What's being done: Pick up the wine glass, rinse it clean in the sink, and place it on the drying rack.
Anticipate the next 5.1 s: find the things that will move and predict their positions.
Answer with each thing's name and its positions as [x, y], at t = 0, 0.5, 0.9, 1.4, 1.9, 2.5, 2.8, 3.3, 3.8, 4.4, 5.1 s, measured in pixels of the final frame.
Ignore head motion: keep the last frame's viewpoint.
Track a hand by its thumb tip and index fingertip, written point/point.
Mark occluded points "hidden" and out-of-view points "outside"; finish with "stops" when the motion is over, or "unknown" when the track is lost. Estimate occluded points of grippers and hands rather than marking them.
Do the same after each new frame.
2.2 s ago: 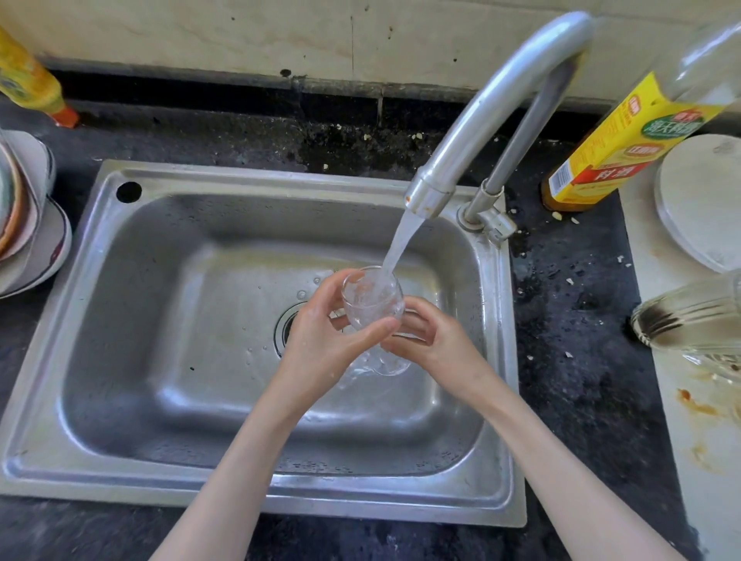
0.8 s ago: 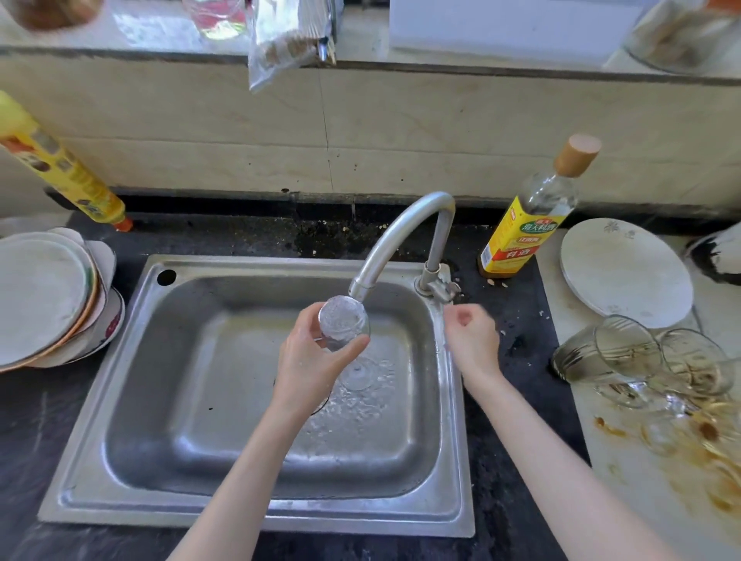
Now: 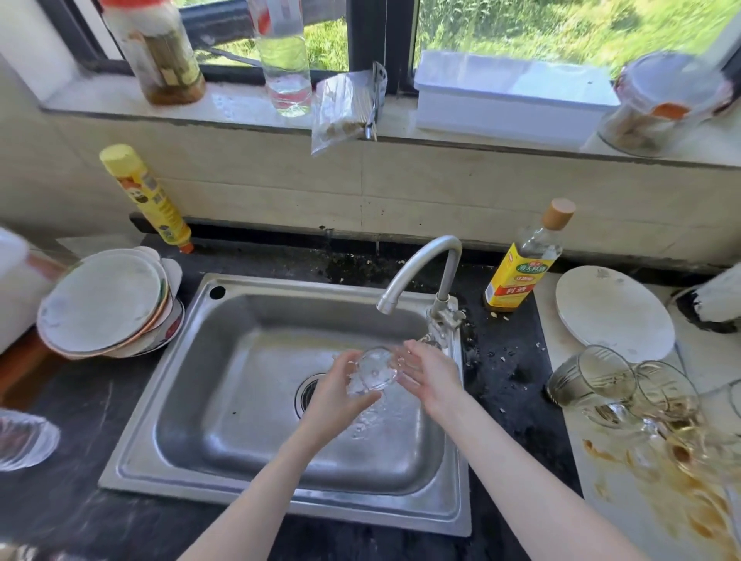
clear wine glass: [391, 362] [396, 365] [436, 385] outside hidden hidden hidden hidden hidden hidden hidden
left hand: [380, 395]/[366, 358] [361, 405]/[351, 361] [375, 429]/[371, 362] outside unknown
right hand: [403, 345]/[401, 343] [393, 357]/[388, 354] [431, 401]/[424, 405] outside unknown

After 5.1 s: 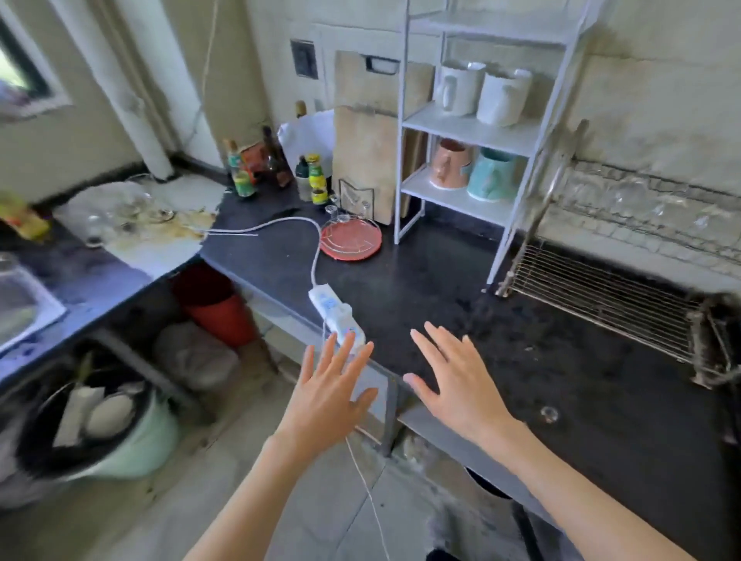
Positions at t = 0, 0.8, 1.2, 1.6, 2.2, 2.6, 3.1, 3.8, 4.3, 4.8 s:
clear wine glass: [143, 223] [143, 223] [143, 223] [143, 223] [144, 224] [52, 248] outside outside outside outside
left hand: [374, 393]/[366, 354] [11, 341]/outside outside outside/[0, 221] [20, 229]/[14, 235] outside outside outside outside outside
right hand: [406, 375]/[414, 348] [71, 294]/[70, 264] [61, 230]/[66, 209] [97, 198]/[104, 181] [117, 210]/[111, 196] [12, 229]/[2, 216] outside outside outside outside

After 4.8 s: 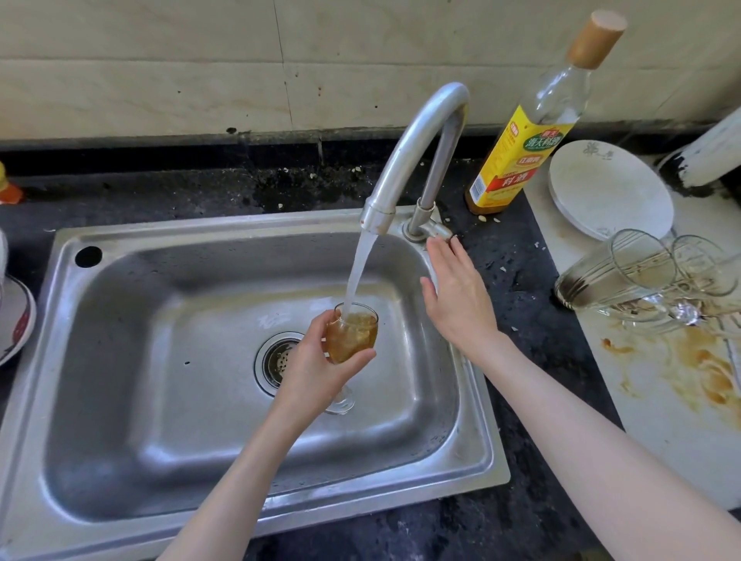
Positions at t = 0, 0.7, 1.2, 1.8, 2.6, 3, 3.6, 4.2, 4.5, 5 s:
clear wine glass: [348, 347] [346, 375] [350, 339] [354, 353] [359, 396] [356, 360] [351, 350] [355, 347] [351, 341] [354, 341]
left hand: [373, 351]/[344, 311] [344, 339]/[347, 365] [360, 326]/[338, 309] [361, 355]/[339, 311] [335, 367]/[341, 378] [332, 340]/[337, 332] [329, 282]/[347, 310] [361, 296]/[359, 298] [314, 270]/[347, 293] [327, 270]/[354, 279]
right hand: [426, 275]/[432, 236] [362, 340]/[359, 352] [369, 330]/[350, 326] [379, 327]/[341, 333] [357, 368]/[346, 397] [365, 326]/[338, 358] [348, 308]/[318, 321] [366, 295]/[352, 353] [365, 303]/[319, 347] [375, 297]/[322, 343]

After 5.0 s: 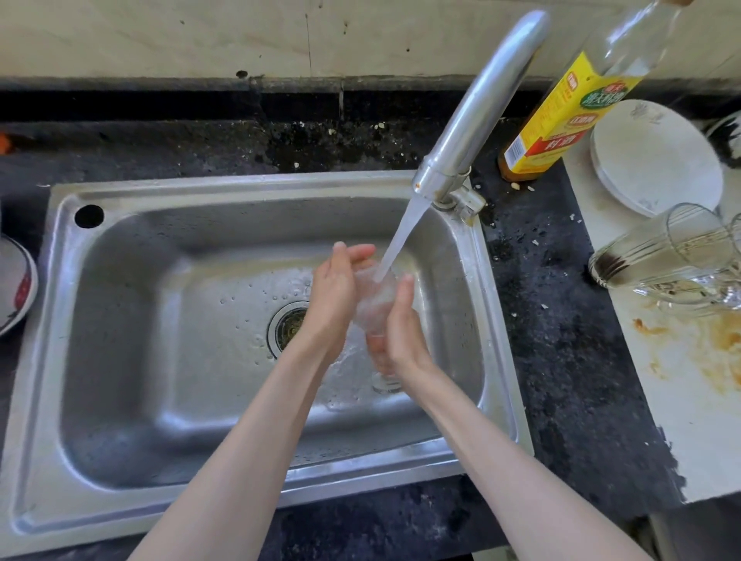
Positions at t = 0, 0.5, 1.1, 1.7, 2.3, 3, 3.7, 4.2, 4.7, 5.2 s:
clear wine glass: [375, 315] [378, 320] [386, 315] [395, 318] [373, 300] [393, 319] [387, 321] [385, 317] [378, 308] [376, 318]
left hand: [352, 239]/[381, 250] [361, 281]/[379, 269] [375, 348]/[405, 327] [378, 344]/[391, 342] [379, 308]/[365, 299] [372, 340]/[380, 339] [370, 347]/[389, 343] [366, 337]/[369, 333] [385, 313]/[373, 304] [366, 337]/[369, 331]
right hand: [404, 270]/[346, 317] [402, 284]/[366, 298] [394, 268]/[368, 303] [400, 263]/[358, 311] [375, 266]/[354, 288] [391, 272]/[361, 312] [391, 268]/[351, 303] [377, 269]/[349, 309] [373, 283]/[356, 290] [372, 282]/[349, 307]

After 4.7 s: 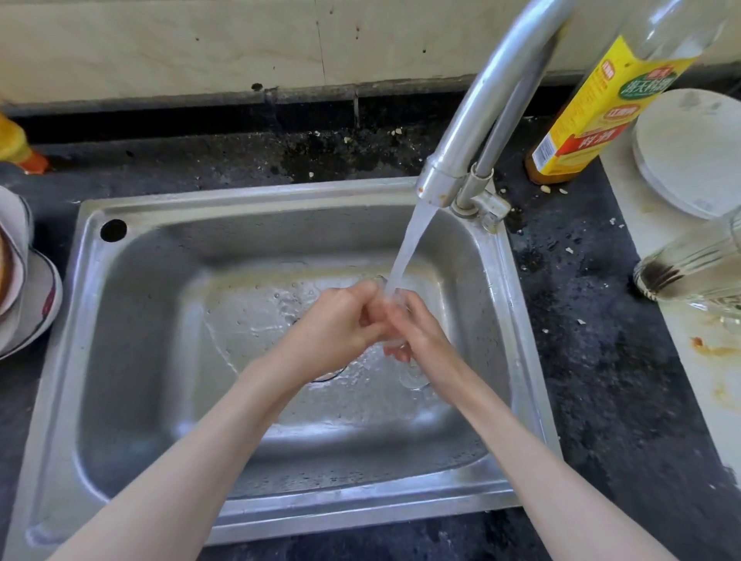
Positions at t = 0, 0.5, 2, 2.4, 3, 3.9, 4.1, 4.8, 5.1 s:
clear wine glass: [391, 323] [389, 334] [402, 334] [395, 337] [374, 336] [346, 305] [363, 301] [401, 333] [391, 328]
left hand: [399, 328]/[386, 318] [378, 354]/[381, 348] [416, 303]/[392, 303] [369, 270]/[389, 308] [328, 311]/[370, 320] [319, 254]/[314, 282] [363, 249]/[367, 276] [401, 283]/[395, 300] [425, 309]/[379, 272]
right hand: [384, 296]/[369, 303] [384, 295]/[362, 320] [419, 279]/[391, 351] [399, 347]/[387, 376] [395, 287]/[382, 315] [372, 314]/[388, 321] [371, 309]/[388, 341] [408, 341]/[400, 372] [383, 355]/[379, 336]

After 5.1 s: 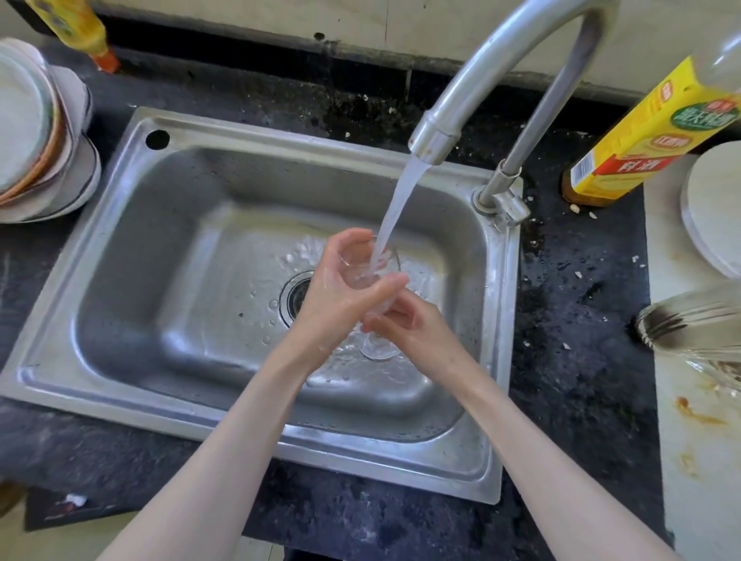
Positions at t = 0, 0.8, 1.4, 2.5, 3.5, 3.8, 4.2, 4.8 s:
clear wine glass: [373, 291] [378, 286] [395, 256] [400, 250] [436, 331] outside hidden hidden
left hand: [407, 279]/[377, 235] [408, 298]/[381, 250] [431, 273]/[396, 216] [432, 267]/[394, 211] [381, 369]/[398, 294] outside/[437, 463] unknown
right hand: [360, 315]/[361, 298] [386, 305]/[390, 267] [497, 222]/[522, 196] [420, 251]/[406, 259] [447, 295]/[431, 329] outside unknown

